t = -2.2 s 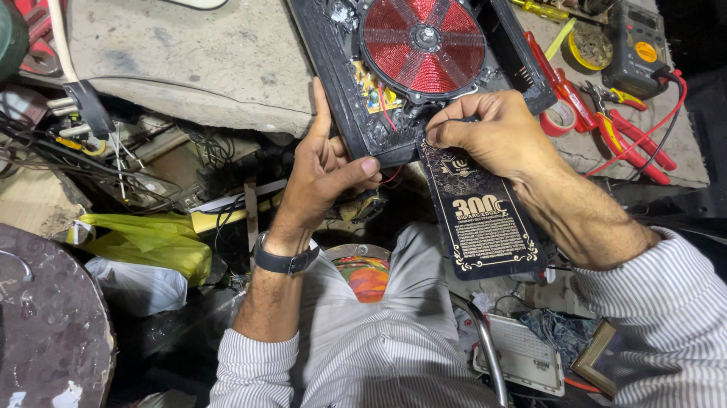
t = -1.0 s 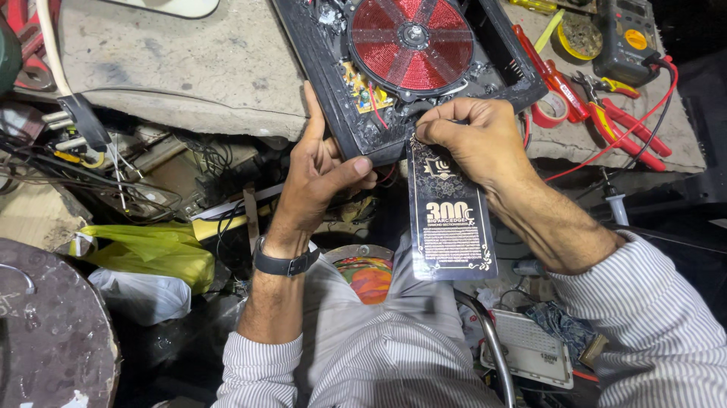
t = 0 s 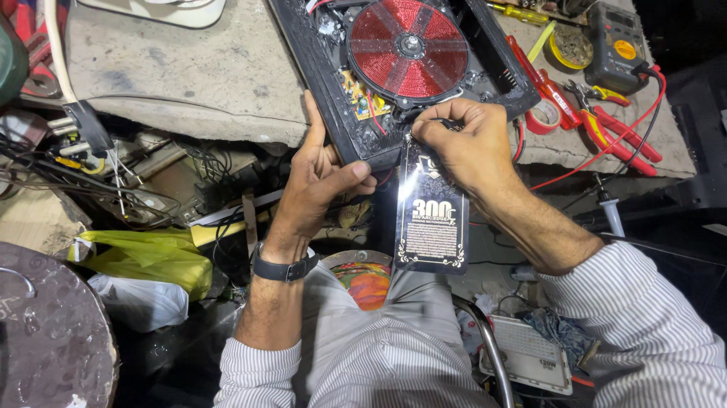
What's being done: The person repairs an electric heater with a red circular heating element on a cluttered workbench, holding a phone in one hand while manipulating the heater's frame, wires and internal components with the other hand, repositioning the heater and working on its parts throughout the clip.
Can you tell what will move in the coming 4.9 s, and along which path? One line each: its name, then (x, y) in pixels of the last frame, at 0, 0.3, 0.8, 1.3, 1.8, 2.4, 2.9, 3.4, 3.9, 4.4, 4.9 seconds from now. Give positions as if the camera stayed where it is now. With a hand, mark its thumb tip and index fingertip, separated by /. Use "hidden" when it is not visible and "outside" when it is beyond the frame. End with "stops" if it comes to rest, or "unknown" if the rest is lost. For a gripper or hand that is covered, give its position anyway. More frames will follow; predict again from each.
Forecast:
black phone-shaped card with gold 300 print: (434, 202) (437, 199) (440, 187) (469, 146) (472, 122) (482, 131) (466, 137) stops
left hand: (362, 163)/(306, 95) (363, 163)/(307, 96) (363, 163)/(304, 99) (366, 171)/(288, 115) (321, 170)/(319, 163) (354, 144)/(352, 129) (370, 107)/(364, 97) (380, 48)/(384, 42) (353, 70)/(358, 49) (336, 31)/(347, 39) (352, 85)/(362, 83)
right hand: (416, 126)/(416, 122) (418, 124)/(416, 120) (421, 117)/(419, 117) (452, 79)/(469, 47) (503, 65)/(531, 16) (517, 74)/(547, 47) (496, 83)/(515, 57) (494, 81)/(511, 59) (493, 82)/(505, 65) stops

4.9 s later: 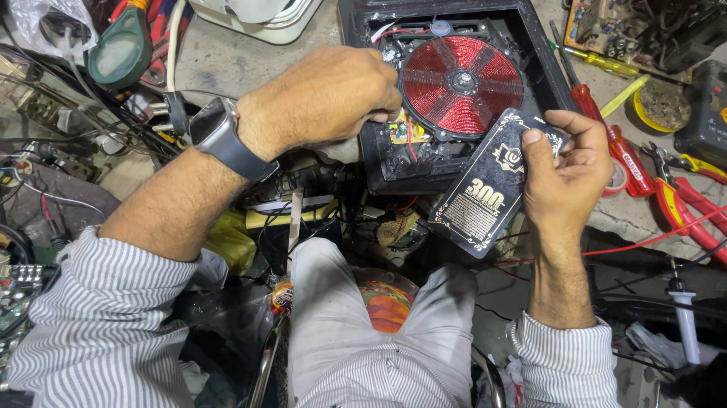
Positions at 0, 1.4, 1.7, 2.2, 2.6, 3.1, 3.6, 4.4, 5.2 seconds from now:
left hand: (375, 114)/(386, 113) (408, 89)/(398, 83) (391, 71)/(395, 72) (368, 142)/(373, 129) (369, 142)/(377, 133) (378, 166)/(407, 150) (388, 154)/(395, 148) (375, 157)/(400, 145) (377, 159)/(388, 141)

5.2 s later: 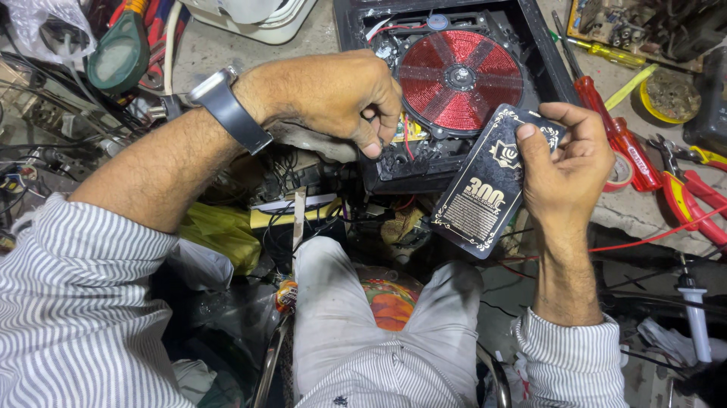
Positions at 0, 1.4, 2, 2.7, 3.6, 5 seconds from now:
left hand: (374, 159)/(386, 140) (397, 125)/(401, 119) (381, 158)/(399, 150) (389, 155)/(388, 141) (402, 158)/(391, 155) (401, 143)/(401, 135)

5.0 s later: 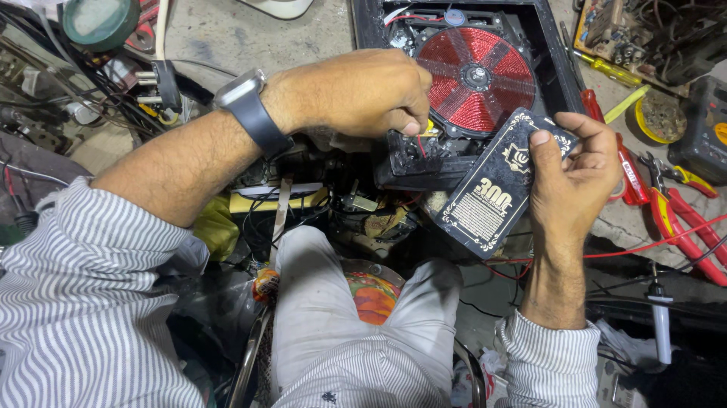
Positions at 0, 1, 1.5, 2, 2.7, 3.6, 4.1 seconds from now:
left hand: (415, 139)/(414, 132) (400, 164)/(417, 146) (401, 153)/(405, 146) (412, 137)/(417, 132) (405, 169)/(417, 159) (423, 157)/(396, 146) (418, 149)/(402, 132)

